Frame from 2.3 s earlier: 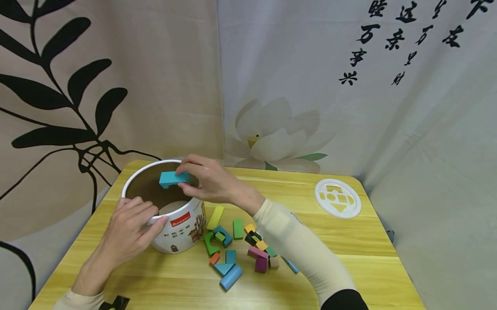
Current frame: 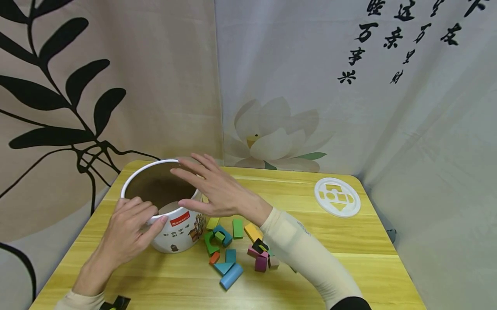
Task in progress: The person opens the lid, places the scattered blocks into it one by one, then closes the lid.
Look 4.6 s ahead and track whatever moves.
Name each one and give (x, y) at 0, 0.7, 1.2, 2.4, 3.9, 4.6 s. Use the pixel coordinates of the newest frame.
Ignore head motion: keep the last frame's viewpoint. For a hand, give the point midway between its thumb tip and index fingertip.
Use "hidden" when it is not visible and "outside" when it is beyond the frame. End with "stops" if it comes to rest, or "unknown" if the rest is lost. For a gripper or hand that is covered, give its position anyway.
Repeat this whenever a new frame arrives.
red-orange cube block: hidden (272, 232) (272, 232) (273, 230) (261, 206) (232, 188)
right hand: (175, 188) (227, 201) (252, 220) (266, 231) (254, 208) (226, 191)

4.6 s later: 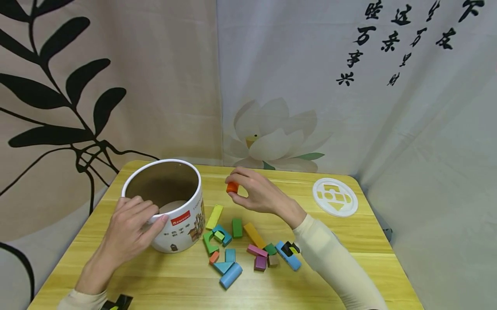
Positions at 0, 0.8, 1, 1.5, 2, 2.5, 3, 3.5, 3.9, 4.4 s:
red-orange cube block: (232, 187) (195, 178) (185, 179) (172, 179) (182, 203) stops
right hand: (226, 190) (187, 181) (177, 181) (163, 181) (158, 186) (160, 184) (182, 183) (223, 195) (248, 210) (270, 233)

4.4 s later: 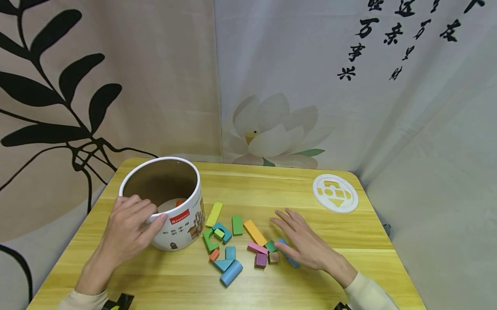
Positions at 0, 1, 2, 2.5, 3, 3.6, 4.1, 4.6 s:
long blue rectangular block: (288, 253) (287, 251) (288, 249) (288, 230) (274, 213) (245, 192) (204, 178) (172, 172)
right hand: (270, 231) (276, 247) (280, 246) (279, 226) (264, 209) (235, 188) (196, 176) (163, 170)

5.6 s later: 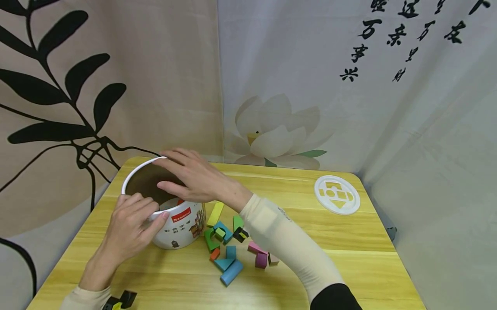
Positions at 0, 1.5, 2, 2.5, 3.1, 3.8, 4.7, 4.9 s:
pink rectangular block: (258, 249) (258, 249) (258, 249) (256, 248) (256, 248) (258, 234) (238, 196) (225, 183)
right hand: (154, 174) (242, 213) (243, 237) (248, 246) (249, 249) (250, 234) (230, 196) (217, 185)

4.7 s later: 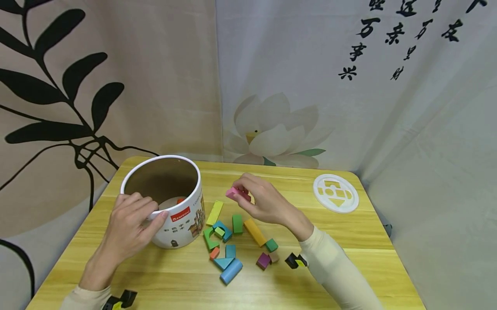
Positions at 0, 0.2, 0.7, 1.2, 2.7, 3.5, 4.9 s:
pink rectangular block: (237, 195) (224, 182) (182, 170) (164, 173) (163, 207) stops
right hand: (229, 195) (216, 184) (176, 170) (158, 171) (202, 184) (228, 220) (233, 228)

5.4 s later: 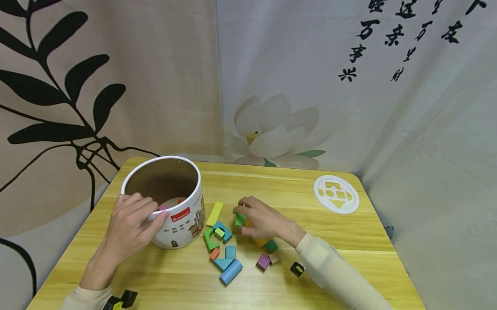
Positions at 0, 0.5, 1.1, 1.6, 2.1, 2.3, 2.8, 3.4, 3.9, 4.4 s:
green rectangular block: (240, 220) (233, 205) (209, 184) (181, 176) (163, 171) (160, 171) (171, 203) stops
right hand: (234, 220) (226, 206) (202, 185) (175, 176) (157, 172) (153, 171) (150, 173) (153, 174) (178, 177) (215, 195)

